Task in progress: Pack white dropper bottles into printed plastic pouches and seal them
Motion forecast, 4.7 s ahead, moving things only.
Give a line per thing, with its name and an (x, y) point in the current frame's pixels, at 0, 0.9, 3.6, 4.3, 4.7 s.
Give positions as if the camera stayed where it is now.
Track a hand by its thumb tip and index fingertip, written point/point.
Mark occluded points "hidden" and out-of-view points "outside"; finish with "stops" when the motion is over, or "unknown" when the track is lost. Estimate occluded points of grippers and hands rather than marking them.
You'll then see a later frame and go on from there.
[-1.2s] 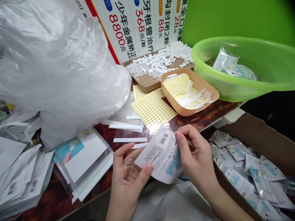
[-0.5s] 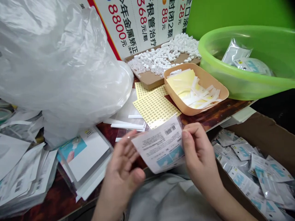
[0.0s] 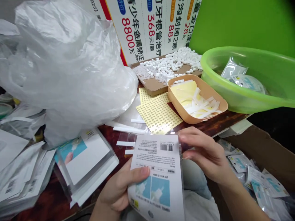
printed card in clear plastic pouch: (157, 177) (154, 155) hidden (149, 146) (152, 135)
left hand: (152, 169)/(158, 154) (157, 150)/(157, 138) unknown
right hand: (184, 154)/(181, 141) (168, 145)/(163, 125) (170, 176)/(176, 166) (173, 144)/(171, 128) (169, 118)/(163, 120)

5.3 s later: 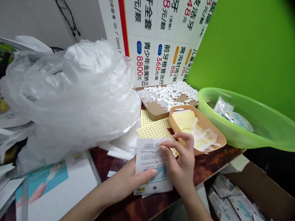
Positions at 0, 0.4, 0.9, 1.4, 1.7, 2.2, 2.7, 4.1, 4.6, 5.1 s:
printed card in clear plastic pouch: (153, 166) (153, 173) (149, 189) (143, 193) (145, 195) (152, 195) (152, 199) (157, 194) (144, 195) (161, 206)
left hand: (159, 169)/(160, 151) (158, 182)/(166, 161) (155, 200)/(163, 172) (147, 201)/(153, 186) (150, 206)/(153, 193) (153, 219)/(156, 195) outside/(156, 186) (143, 157)/(140, 161) (139, 161)/(137, 159) (151, 176)/(153, 171)
right hand: (166, 145)/(163, 147) (168, 153)/(166, 152) (173, 160)/(170, 159) (159, 180)/(161, 169) (162, 173)/(158, 178) (168, 165)/(167, 170) (175, 165)/(173, 170) (158, 163)/(156, 155) (154, 171)/(151, 160) (167, 174)/(163, 166)

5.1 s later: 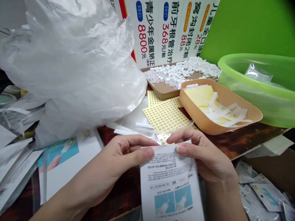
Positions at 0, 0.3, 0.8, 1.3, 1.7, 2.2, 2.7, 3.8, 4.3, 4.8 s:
printed card in clear plastic pouch: (171, 184) (171, 178) (167, 174) (173, 172) (176, 168) (171, 168) (172, 171) (163, 161) (160, 156) (162, 172)
left hand: (158, 151)/(161, 146) (159, 150)/(162, 146) (148, 143)/(155, 137) (151, 142)/(159, 139) (150, 141)/(154, 146) (149, 141)/(149, 152) (155, 142)/(143, 158) (149, 152)/(131, 162) (143, 142)/(137, 129) unknown
right hand: (177, 149)/(173, 140) (176, 147)/(175, 138) (180, 140)/(175, 133) (190, 140)/(189, 139) (195, 135)/(203, 146) (187, 136)/(200, 158) (183, 139)/(195, 160) (171, 137)/(187, 118) (192, 127)/(184, 129) (178, 148)/(176, 156)

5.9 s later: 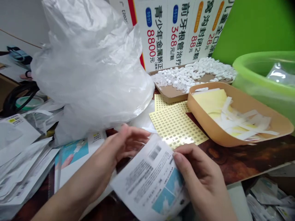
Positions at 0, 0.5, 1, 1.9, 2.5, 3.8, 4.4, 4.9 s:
printed card in clear plastic pouch: (154, 183) (167, 147) (155, 132) (166, 148) (180, 171) (189, 179) (191, 184) (195, 189)
right hand: (176, 154)/(175, 163) (192, 156)/(213, 149) (174, 146)/(166, 155) (215, 193)/(223, 151) (212, 147)/(207, 152) (252, 160)/(242, 167) (251, 161)/(246, 167) (214, 154)/(194, 153)

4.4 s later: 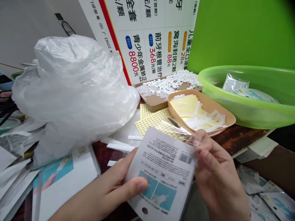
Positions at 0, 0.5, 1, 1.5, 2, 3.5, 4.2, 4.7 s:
printed card in clear plastic pouch: (162, 177) (165, 180) (151, 186) (158, 194) (156, 193) (161, 186) (154, 176) (157, 180)
left hand: (144, 183)/(155, 150) (158, 194)/(163, 153) (145, 158)/(149, 155) (149, 159)/(153, 159) (147, 159)/(151, 152) (136, 166)/(140, 178) (144, 161)/(121, 171) (144, 162)/(121, 174)
right hand: (201, 150)/(201, 156) (178, 149)/(167, 152) (160, 159)/(160, 157) (166, 163)/(166, 157) (166, 161)/(163, 155) (181, 156)/(186, 172) (172, 153)/(181, 132) (175, 145)/(186, 132)

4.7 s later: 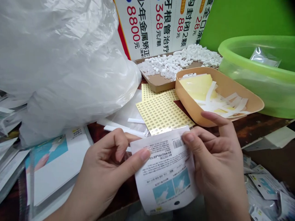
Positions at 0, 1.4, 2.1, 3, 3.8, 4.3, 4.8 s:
printed card in clear plastic pouch: (165, 171) (144, 189) (155, 197) (146, 200) (150, 195) (165, 193) (160, 199)
left hand: (147, 148)/(118, 161) (150, 154)/(150, 158) (160, 168)/(156, 173) (151, 162)/(145, 170) (156, 173)/(155, 172) (159, 211)/(173, 160) (157, 177)/(164, 179)
right hand: (187, 131)/(202, 115) (163, 163)/(164, 180) (158, 164)/(164, 178) (152, 164)/(159, 182) (161, 160)/(167, 177) (177, 158)/(181, 170) (163, 170)/(164, 178)

